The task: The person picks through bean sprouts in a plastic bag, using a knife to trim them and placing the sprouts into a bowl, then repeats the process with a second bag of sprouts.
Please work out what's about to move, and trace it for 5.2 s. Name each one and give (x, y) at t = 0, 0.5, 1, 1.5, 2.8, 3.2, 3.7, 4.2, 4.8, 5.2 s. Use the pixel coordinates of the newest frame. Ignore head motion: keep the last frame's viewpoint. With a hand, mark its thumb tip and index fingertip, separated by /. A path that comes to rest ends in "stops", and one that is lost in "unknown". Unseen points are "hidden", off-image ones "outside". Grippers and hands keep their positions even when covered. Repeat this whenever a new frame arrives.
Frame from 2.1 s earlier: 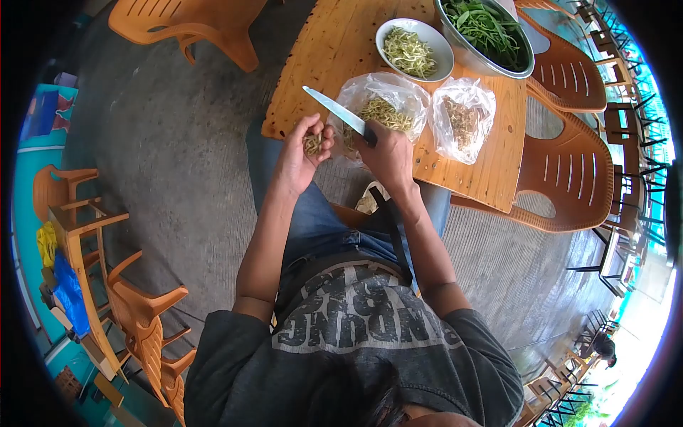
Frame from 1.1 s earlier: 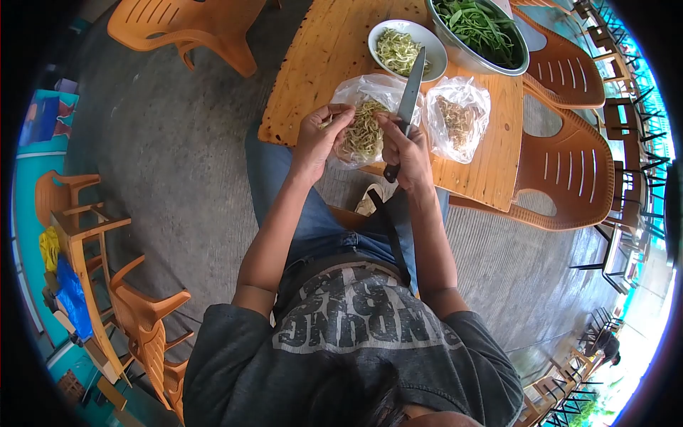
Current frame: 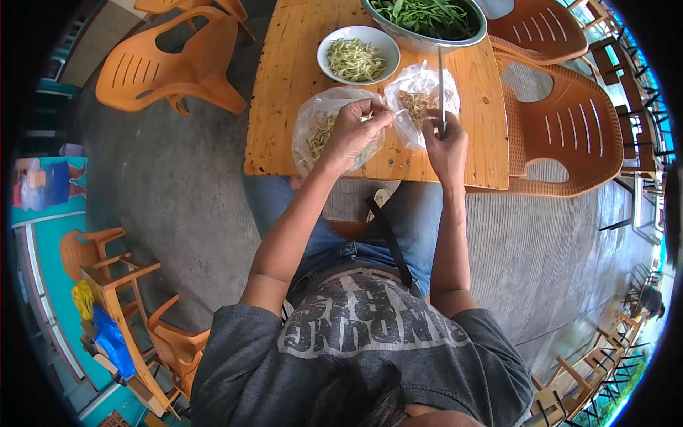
black-handled kitchen knife: (442, 105) (422, 116) (416, 119) (440, 97) (348, 121) (360, 118) (355, 124) (325, 144) (334, 131) (334, 125)
handful of bean sprouts: (365, 117) (384, 118) (390, 125) (367, 217) (283, 187) (300, 162) (301, 157) (301, 160) (291, 172) (284, 183)
left hand: (393, 113)/(392, 117) (407, 114)/(403, 117) (415, 123)/(405, 124) (370, 200)/(371, 211) (281, 168)/(284, 182) (303, 138)/(313, 144) (317, 138)/(324, 137) (319, 144)/(324, 142) (306, 157)/(313, 155) (284, 166)/(291, 163)
right hand: (427, 115)/(430, 114) (433, 117)/(417, 106) (424, 123)/(415, 117) (435, 113)/(440, 115) (332, 140)/(333, 136) (342, 131)/(339, 126) (343, 132)/(337, 131) (334, 150)/(326, 141) (337, 133)/(335, 136) (341, 140)/(350, 137)

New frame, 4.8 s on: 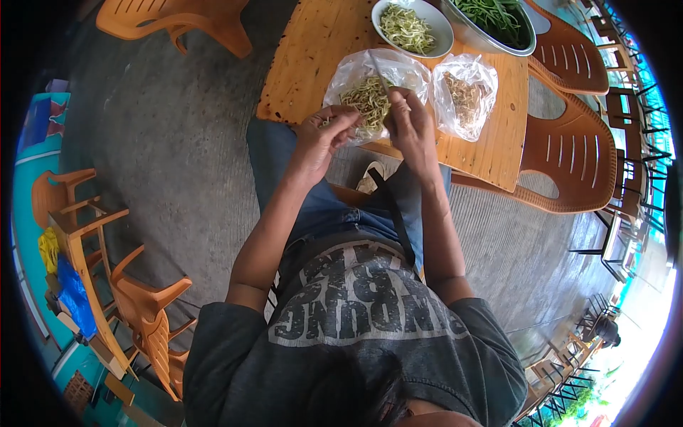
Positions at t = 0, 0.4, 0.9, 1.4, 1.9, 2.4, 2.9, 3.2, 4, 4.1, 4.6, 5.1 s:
black-handled kitchen knife: (387, 92) (384, 86) (371, 98) (409, 85) (408, 78) (378, 96) (373, 111) (379, 120) (357, 94) (348, 97) (387, 80) (412, 86)
handful of bean sprouts: (327, 124) (314, 135) (313, 134) (332, 122) (338, 106) (335, 105) (337, 113) (341, 129) (313, 137) (309, 139) (319, 128) (343, 107)
left hand: (350, 112)/(355, 111) (320, 115)/(327, 114) (317, 115)/(330, 112) (357, 109)/(364, 112) (367, 95)/(369, 100) (367, 98)/(367, 101) (365, 110)/(366, 111) (367, 126)/(369, 127) (323, 115)/(328, 116) (320, 115)/(325, 116) (335, 111)/(340, 108) (365, 100)/(365, 99)
right hand: (394, 96)/(384, 98) (387, 103)/(396, 103) (376, 114)/(386, 114) (392, 103)/(389, 104) (393, 88)/(387, 93) (389, 103)/(374, 95) (382, 117)/(374, 110) (381, 115)/(378, 110) (366, 111)/(370, 105) (357, 112)/(361, 106) (367, 101)/(373, 99) (392, 98)/(386, 97)

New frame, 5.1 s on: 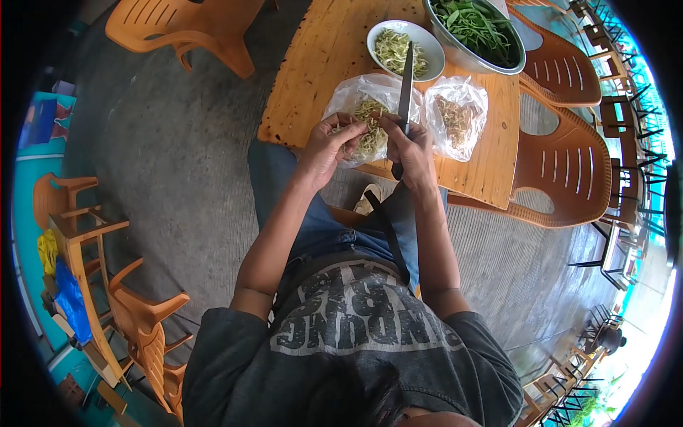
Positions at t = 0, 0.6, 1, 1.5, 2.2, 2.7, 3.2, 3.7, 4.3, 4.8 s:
black-handled kitchen knife: (403, 110) (397, 115) (402, 115) (460, 129) (493, 154) (486, 150) (477, 139) (456, 135) (452, 140) (467, 124)
handful of bean sprouts: (338, 131) (342, 128) (344, 127) (387, 115) (439, 123) (439, 129) (426, 128) (412, 121) (415, 125) (420, 167)
left hand: (359, 125)/(359, 123) (367, 124)/(361, 119) (370, 124)/(367, 119) (417, 116)/(418, 108) (465, 122)/(462, 128) (464, 130)/(463, 136) (449, 126)/(452, 126) (441, 126)/(440, 123) (444, 133)/(443, 132) (444, 156)/(449, 158)
right hand: (385, 122)/(379, 121) (381, 123)/(373, 124) (383, 122)/(375, 125) (441, 131)/(427, 131) (479, 150)/(468, 148) (470, 148)/(460, 149) (458, 141)/(459, 147) (472, 141)/(454, 124) (462, 149)/(453, 132) (464, 134)/(461, 130)

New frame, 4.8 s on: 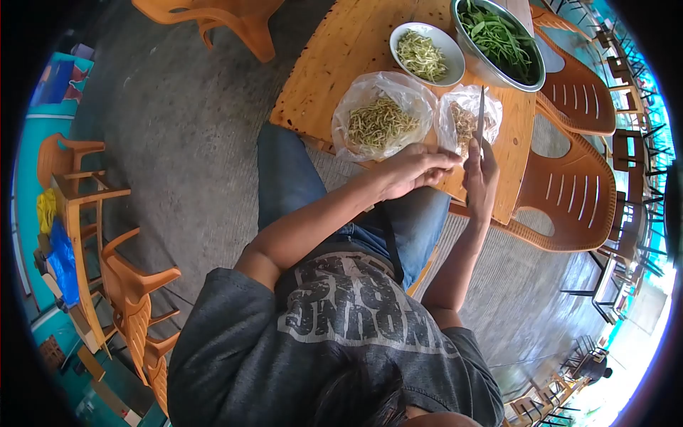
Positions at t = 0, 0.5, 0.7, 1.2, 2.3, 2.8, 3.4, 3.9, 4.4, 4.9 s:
black-handled kitchen knife: (479, 133) (484, 141) (490, 130) (364, 108) (401, 107) (378, 122) (376, 124) (387, 122) (351, 124) (393, 135)
handful of bean sprouts: (427, 169) (322, 177) (304, 152) (317, 151) (339, 123) (338, 119) (340, 118) (319, 130) (317, 158) (344, 146)
left hand: (452, 161)/(457, 164) (332, 159)/(343, 160) (308, 129)/(315, 138) (324, 131)/(336, 139) (363, 114)/(369, 118) (365, 120)/(367, 123) (366, 122)/(367, 124) (332, 109)/(340, 114) (326, 136)/(333, 145) (361, 121)/(370, 125)
right hand: (475, 143)/(472, 138) (476, 140)/(478, 139) (477, 132)/(482, 135) (370, 125)/(377, 122) (389, 112)/(379, 126) (391, 126)/(376, 124) (386, 130)/(375, 118) (378, 132)/(385, 130) (355, 141)/(363, 136) (372, 134)/(373, 126)

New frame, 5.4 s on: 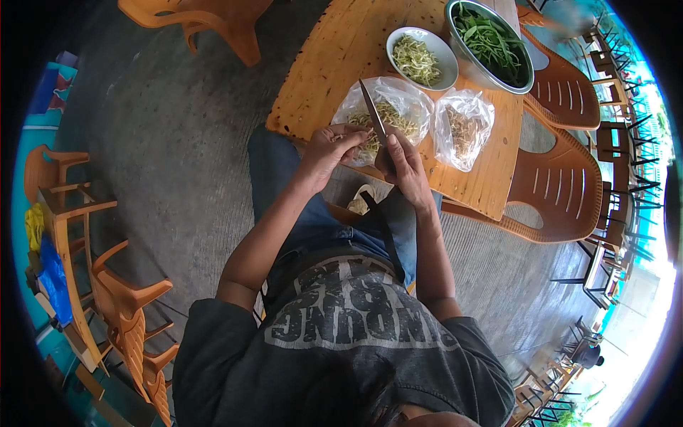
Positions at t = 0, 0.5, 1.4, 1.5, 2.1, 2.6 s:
black-handled kitchen knife: (380, 130) (371, 134) (358, 133) (354, 133) (395, 112) (415, 112)
handful of bean sprouts: (340, 139) (339, 137) (328, 159) (327, 161) (331, 142) (345, 133)
left hand: (364, 133)/(367, 134) (361, 136)/(362, 136) (346, 158)/(349, 152) (345, 159)/(348, 154) (359, 138)/(356, 137) (371, 138)/(367, 133)
right hand: (391, 136)/(375, 125) (380, 142)/(374, 132) (364, 150)/(372, 148) (362, 149)/(370, 147) (377, 131)/(381, 130) (392, 122)/(394, 132)

